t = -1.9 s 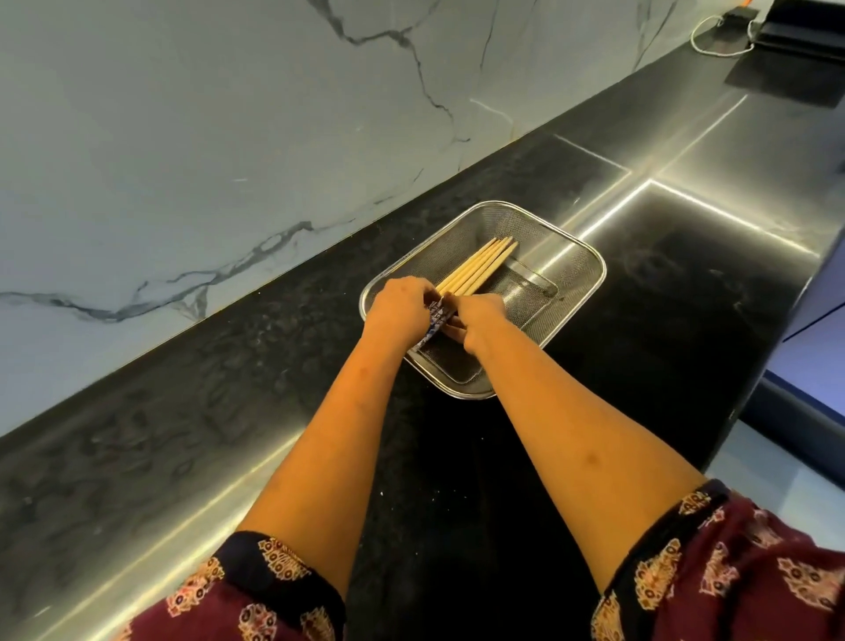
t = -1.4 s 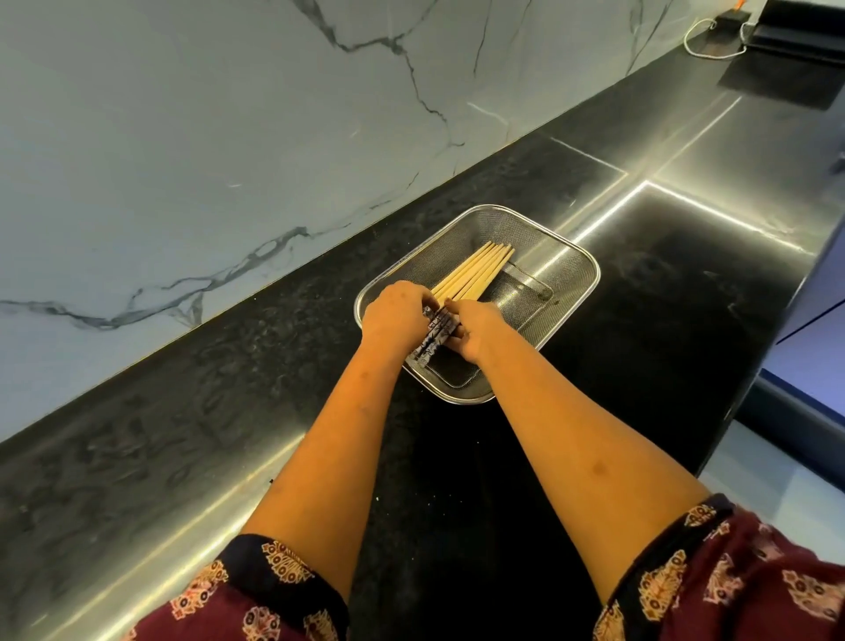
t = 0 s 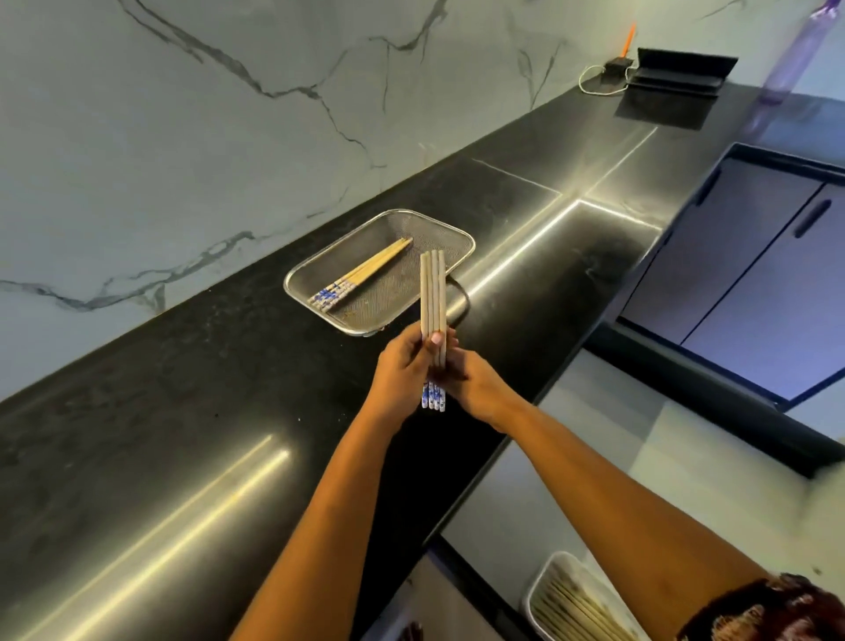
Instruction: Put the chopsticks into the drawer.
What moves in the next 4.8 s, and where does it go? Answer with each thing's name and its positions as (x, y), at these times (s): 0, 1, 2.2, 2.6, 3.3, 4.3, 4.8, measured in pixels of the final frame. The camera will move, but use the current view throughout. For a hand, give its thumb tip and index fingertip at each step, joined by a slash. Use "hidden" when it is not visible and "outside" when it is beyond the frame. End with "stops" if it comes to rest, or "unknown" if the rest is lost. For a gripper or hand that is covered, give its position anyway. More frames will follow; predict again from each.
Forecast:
bunch of wooden chopsticks with blue patterned ends: (433, 329) (633, 601) outside outside hidden hidden hidden
left hand: (436, 335)/(452, 332) (584, 501)/(590, 492) outside outside/(620, 634) (571, 555)/(583, 533) (308, 296)/(325, 280) (306, 284)/(318, 272)
right hand: (428, 375)/(418, 358) outside outside outside (561, 571)/(560, 567) (356, 284)/(348, 284) (344, 291)/(345, 292)

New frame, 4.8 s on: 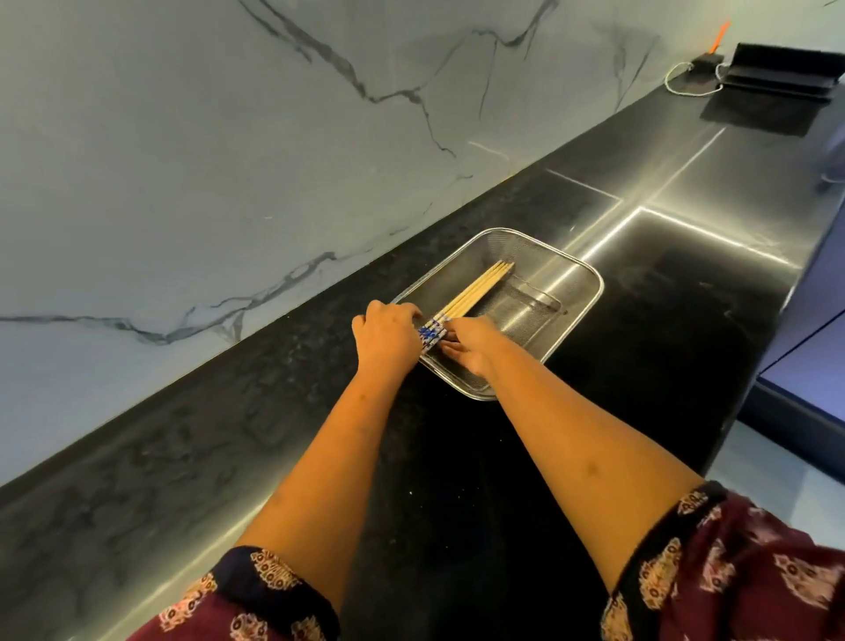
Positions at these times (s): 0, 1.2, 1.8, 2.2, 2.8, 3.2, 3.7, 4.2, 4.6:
bunch of wooden chopsticks with blue patterned ends: (465, 303) (581, 390) (683, 570) outside outside outside outside outside outside
left hand: (407, 322)/(417, 307) (582, 346)/(594, 334) (762, 598)/(767, 580) outside outside outside outside outside outside
right hand: (444, 328)/(441, 329) (611, 441)/(592, 439) outside/(752, 614) outside outside outside outside outside outside

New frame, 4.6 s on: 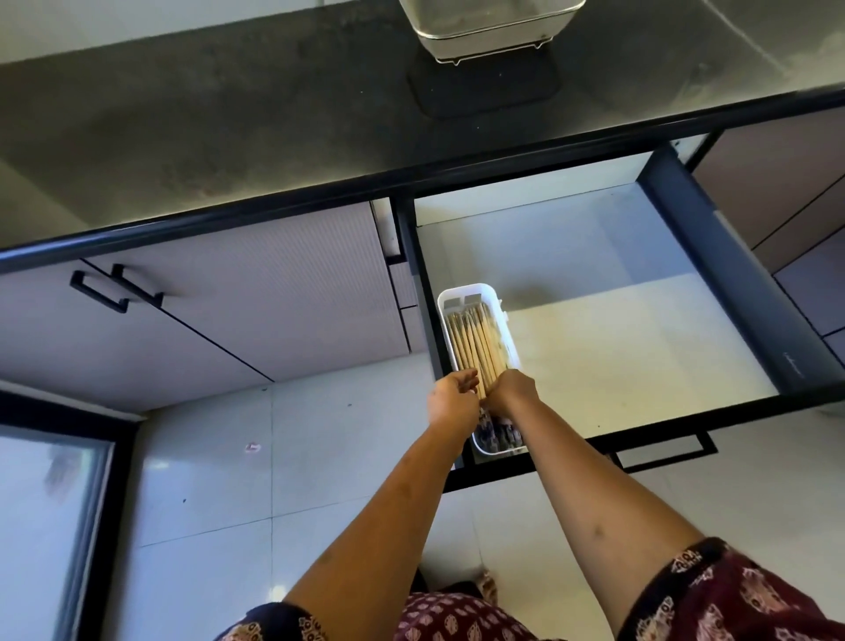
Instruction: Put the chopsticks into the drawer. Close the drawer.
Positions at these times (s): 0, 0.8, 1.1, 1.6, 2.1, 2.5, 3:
mauve kitchen drawer with black trim: (601, 311) (601, 319) (597, 315) (587, 289) (563, 242) (542, 229) (513, 232)
left hand: (465, 399)/(472, 371) (551, 467)/(555, 408) (546, 460)/(521, 398) (529, 401)/(489, 330) (472, 327)/(523, 280) (448, 301)/(499, 244) (416, 264)/(452, 210)
right hand: (484, 401)/(493, 403) (580, 408)/(584, 403) (636, 439)/(630, 371) (598, 380)/(609, 315) (557, 277)/(589, 274) (555, 233)/(553, 234) (541, 231)/(527, 200)

